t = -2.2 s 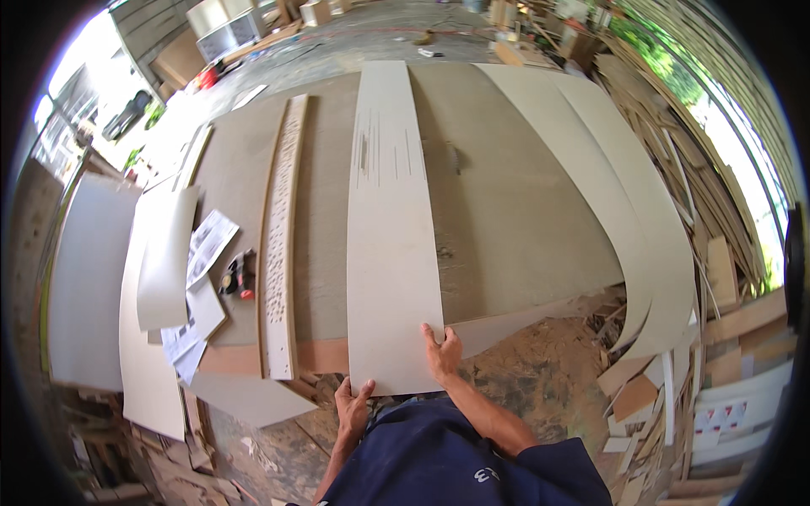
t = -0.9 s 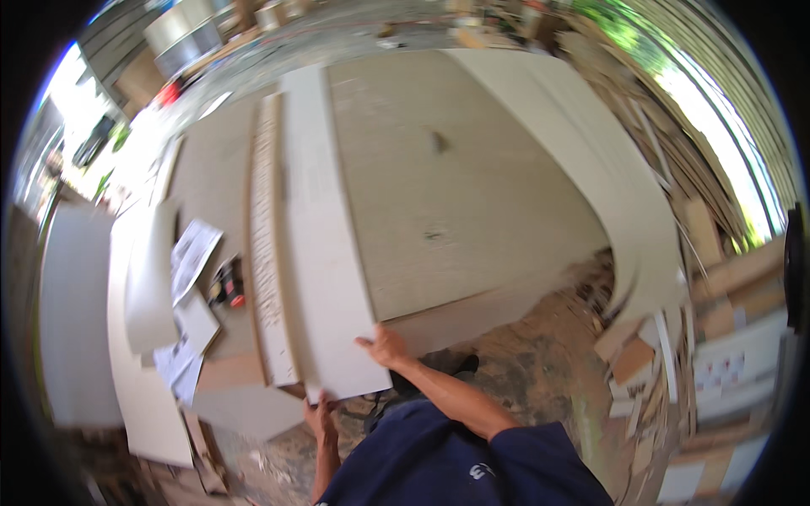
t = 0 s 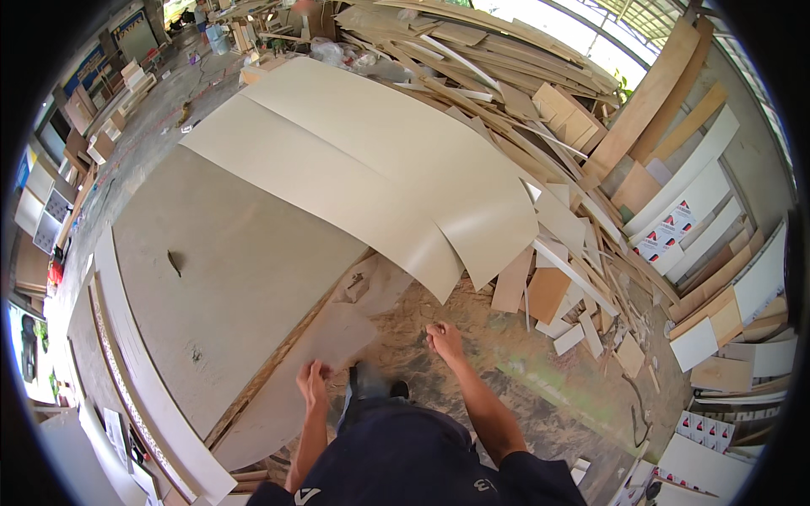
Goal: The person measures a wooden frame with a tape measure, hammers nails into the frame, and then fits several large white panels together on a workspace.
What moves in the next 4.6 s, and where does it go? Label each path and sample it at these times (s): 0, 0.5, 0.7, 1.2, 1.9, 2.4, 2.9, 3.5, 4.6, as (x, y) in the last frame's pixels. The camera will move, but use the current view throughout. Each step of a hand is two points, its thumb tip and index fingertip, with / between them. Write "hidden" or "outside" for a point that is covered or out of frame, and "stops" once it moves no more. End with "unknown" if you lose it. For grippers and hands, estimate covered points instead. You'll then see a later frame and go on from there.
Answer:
wide cream laminate sheet with gray back: (399, 145) (399, 145) (394, 155) (385, 168) (369, 173) (378, 178) (415, 150) (482, 136) (498, 183)
left hand: (316, 360)/(323, 362) (432, 246)/(428, 252) (445, 235)/(434, 246) (395, 268)/(402, 271) (392, 301)/(406, 308) (415, 304)/(429, 309) (494, 235)/(494, 240) (584, 197)/(581, 201) (537, 239)/(521, 235)
right hand: (429, 326)/(429, 332) (473, 236)/(476, 239) (489, 198)/(493, 200) (478, 176)/(475, 187) (436, 168)/(425, 182) (467, 199)/(469, 203) (504, 145)/(514, 136) (573, 252)/(559, 250) (683, 300)/(685, 301)

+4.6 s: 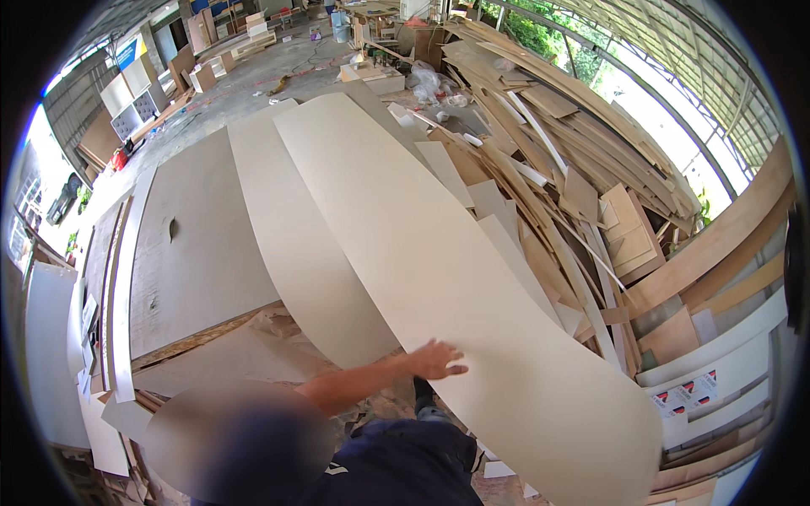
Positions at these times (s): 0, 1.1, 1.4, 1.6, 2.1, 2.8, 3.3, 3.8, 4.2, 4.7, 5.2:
wide cream laminate sheet with gray back: (449, 291) (499, 258) (486, 257) (484, 260) (484, 244) (472, 235) (457, 235) (343, 187) (207, 228) (211, 286) (263, 299)
left hand: (465, 372)/(460, 356) (355, 241)/(376, 237) (376, 236)/(366, 243) (361, 217)/(342, 227) (351, 214)/(331, 226) (392, 233)/(381, 231) (428, 280)/(413, 265) (343, 296)/(319, 272) (174, 334)/(155, 314) (170, 362)/(161, 351) (216, 374)/(215, 370)
right hand: outside (509, 314)/(487, 291) (512, 315)/(493, 301) (526, 319)/(505, 305) (472, 290)/(459, 278) (550, 316)/(521, 303) (564, 293)/(557, 283) (521, 247)/(515, 243) (344, 259)/(348, 251) (283, 314)/(298, 315) (315, 335)/(329, 341)

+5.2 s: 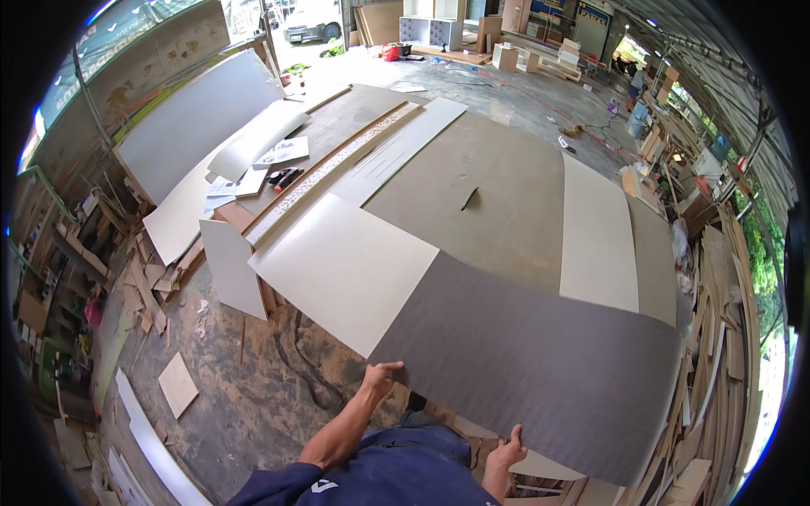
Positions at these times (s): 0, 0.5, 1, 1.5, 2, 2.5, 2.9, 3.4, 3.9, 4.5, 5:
wide cream laminate sheet with gray back: (513, 361) (519, 356) (505, 349) (482, 327) (487, 336) (476, 321) (489, 336) (481, 322) (480, 325) (478, 327) (490, 346)
left hand: (401, 363)/(398, 355) (406, 358)/(391, 359) (393, 367)/(394, 376) (351, 263)/(346, 241) unknown
right hand: (520, 425)/(520, 434) (504, 419)/(489, 430) (505, 423)/(499, 428) (514, 427)/(516, 433) (521, 414)/(518, 420) (517, 422)/(506, 439) (491, 402)/(488, 410) (481, 396)/(483, 404) (470, 402)/(469, 408) (466, 408)/(466, 418) (479, 411)/(476, 421)

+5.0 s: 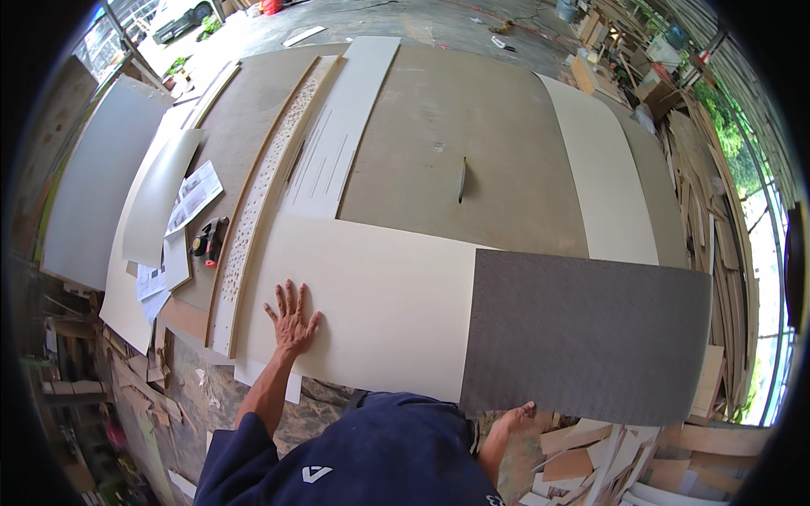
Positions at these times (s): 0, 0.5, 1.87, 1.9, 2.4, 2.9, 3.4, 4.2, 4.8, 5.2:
wide cream laminate sheet with gray back: (519, 329) (515, 332) (525, 308) (526, 308) (523, 295) (528, 286) (527, 271) (530, 231) (534, 208) (535, 194)
right hand: (531, 402)/(530, 408) (539, 400)/(536, 400) (556, 370)/(554, 379) (555, 369)/(554, 379) (554, 355)/(556, 367) (554, 344)/(552, 359) (559, 327)/(554, 343) (564, 282)/(561, 301) (564, 253)/(563, 272) (566, 238)/(567, 258)

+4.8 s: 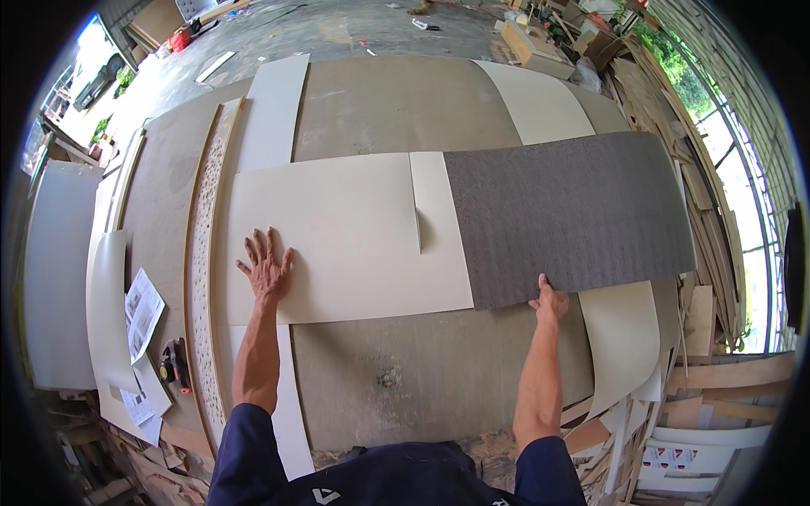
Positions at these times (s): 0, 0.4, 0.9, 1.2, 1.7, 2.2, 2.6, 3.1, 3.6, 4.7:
wide cream laminate sheet with gray back: (500, 228) (499, 210) (496, 194) (528, 187) (569, 232) (605, 319) (599, 332) (597, 351) (590, 359) (591, 378)
short cream laminate piece: hidden hidden hidden hidden (328, 158) (320, 137) (271, 132) (152, 100) (131, 276) (145, 316)
right hand: (541, 274)/(543, 290) (541, 257)/(545, 275) (537, 236)/(541, 255) (537, 230)/(541, 249) (595, 269)/(593, 281) (613, 370)/(609, 373) (598, 390)/(591, 394) (589, 388)/(582, 391) (582, 401)/(574, 401) (587, 427)/(580, 419)

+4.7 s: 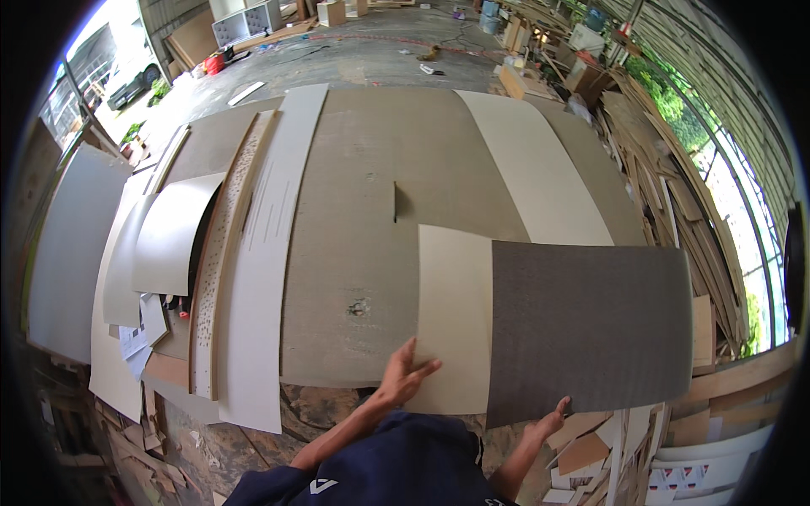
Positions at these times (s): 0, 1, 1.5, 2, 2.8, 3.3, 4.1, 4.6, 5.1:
wide cream laminate sheet with gray back: (557, 325) (513, 337) (474, 329) (488, 307) (470, 331) (427, 326) (424, 315) (422, 298) (424, 283)
left hand: (440, 362)/(437, 341) (232, 359)/(229, 345) (256, 317)/(240, 307) (450, 349)/(444, 314) (444, 389)/(449, 359) (302, 344)/(285, 310) (283, 326)/(270, 299) (282, 310)/(270, 285) (284, 294)/(272, 270)
right hand: (568, 397)/(562, 394) (719, 339)/(725, 345) (642, 347)/(645, 339) (556, 385)/(566, 373) (480, 381)/(504, 396) (499, 384)/(505, 393) (498, 370)/(509, 379) (495, 350)/(503, 365) (494, 336)/(496, 353)

